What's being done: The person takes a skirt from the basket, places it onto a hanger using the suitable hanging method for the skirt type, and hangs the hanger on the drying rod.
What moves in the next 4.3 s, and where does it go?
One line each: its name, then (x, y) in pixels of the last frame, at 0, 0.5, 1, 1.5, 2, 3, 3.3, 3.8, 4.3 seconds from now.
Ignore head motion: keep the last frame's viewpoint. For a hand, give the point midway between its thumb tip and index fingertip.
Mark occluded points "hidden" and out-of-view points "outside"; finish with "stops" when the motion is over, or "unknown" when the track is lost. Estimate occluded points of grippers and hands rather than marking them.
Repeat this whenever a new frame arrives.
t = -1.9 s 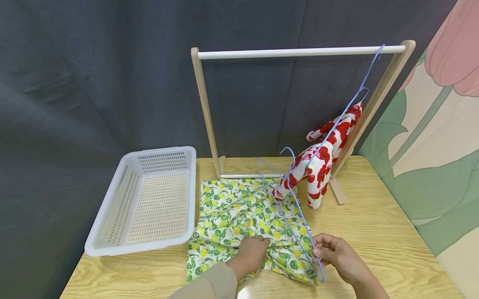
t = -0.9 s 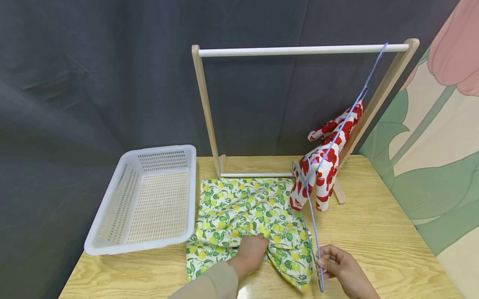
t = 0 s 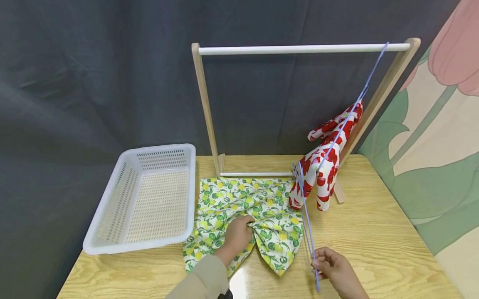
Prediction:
lemon-print skirt: (253, 211) (252, 212) (242, 212) (235, 208) (232, 208) (228, 207) (233, 211) (243, 215) (249, 221)
blue wire hanger: (306, 216) (305, 217) (307, 219) (305, 218) (295, 220) (282, 223) (281, 224) stops
left hand: (257, 224) (246, 214) (235, 206) (227, 199) (223, 193) (219, 184) (227, 190) (239, 202) (250, 210)
right hand: (317, 259) (315, 260) (317, 259) (315, 262) (307, 265) (291, 270) (289, 270) (287, 270) (285, 269)

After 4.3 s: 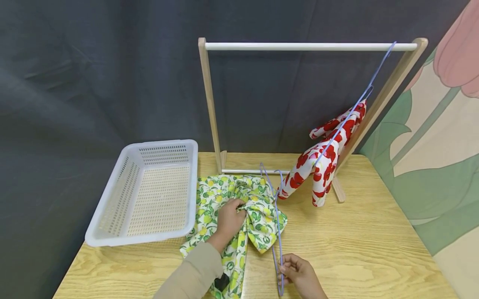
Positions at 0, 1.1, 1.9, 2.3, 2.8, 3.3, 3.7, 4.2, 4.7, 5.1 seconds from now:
lemon-print skirt: (250, 218) (255, 227) (252, 229) (246, 231) (246, 231) (246, 231) (246, 231) (247, 231) (249, 231) (252, 229)
blue wire hanger: (278, 223) (262, 222) (257, 224) (254, 224) (250, 226) stops
left hand: (251, 206) (263, 220) (256, 223) (252, 216) (251, 203) stops
right hand: (284, 266) (271, 263) (268, 264) (265, 264) (263, 264) (267, 263) (299, 247) (313, 225) (301, 220) (301, 217)

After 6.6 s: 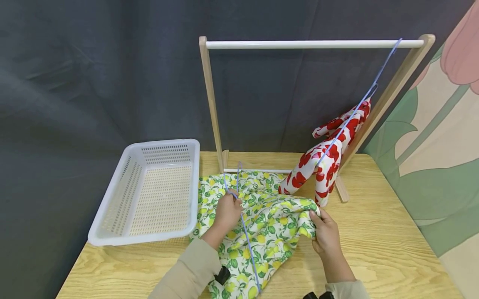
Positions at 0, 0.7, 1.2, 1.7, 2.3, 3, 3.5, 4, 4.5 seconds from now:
blue wire hanger: (244, 224) (240, 224) (239, 221) (239, 219) (239, 215) (241, 213) (243, 212) (245, 211) (246, 209)
left hand: (245, 198) (241, 195) (241, 191) (241, 187) (242, 182) (244, 178) (246, 176) stops
right hand: (315, 206) (323, 217) (327, 230) (327, 237) (323, 243) (320, 246) (317, 242) (299, 237) (277, 239)

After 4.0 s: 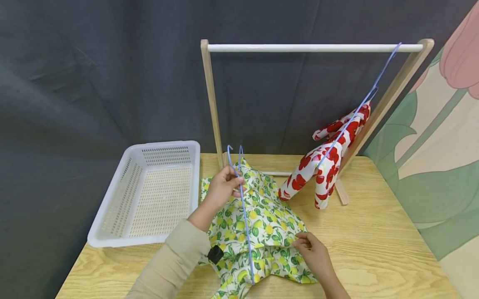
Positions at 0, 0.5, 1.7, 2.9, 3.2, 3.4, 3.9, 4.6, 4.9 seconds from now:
lemon-print skirt: (258, 233) (258, 229) (257, 227) (250, 225) (248, 224) (249, 221) (252, 212) (258, 193) (259, 190)
blue wire hanger: (245, 213) (246, 211) (249, 207) (252, 198) (257, 192) (261, 186) (266, 169) (278, 146) (275, 139)
left hand: (247, 178) (249, 176) (250, 171) (252, 165) (250, 166) (247, 168) (238, 164) (224, 139) (221, 131)
right hand: (299, 239) (277, 241) (260, 254) (263, 251) (269, 244) (275, 239) (284, 222) (294, 197) (295, 192)

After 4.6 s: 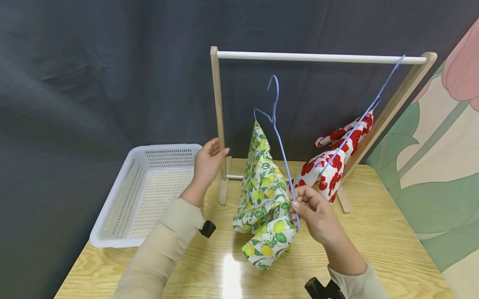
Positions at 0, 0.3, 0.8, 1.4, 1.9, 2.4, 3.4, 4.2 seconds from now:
lemon-print skirt: (263, 198) (263, 195) (260, 189) (259, 182) (260, 173) (258, 170) (253, 173) (252, 170)
blue wire hanger: (283, 151) (281, 145) (277, 137) (276, 128) (275, 119) (271, 113) (265, 119) (265, 120)
left hand: (229, 143) (226, 135) (225, 124) stops
right hand: (298, 202) (299, 197) (299, 188) (301, 179) (301, 169) (297, 162) (290, 159) (289, 159)

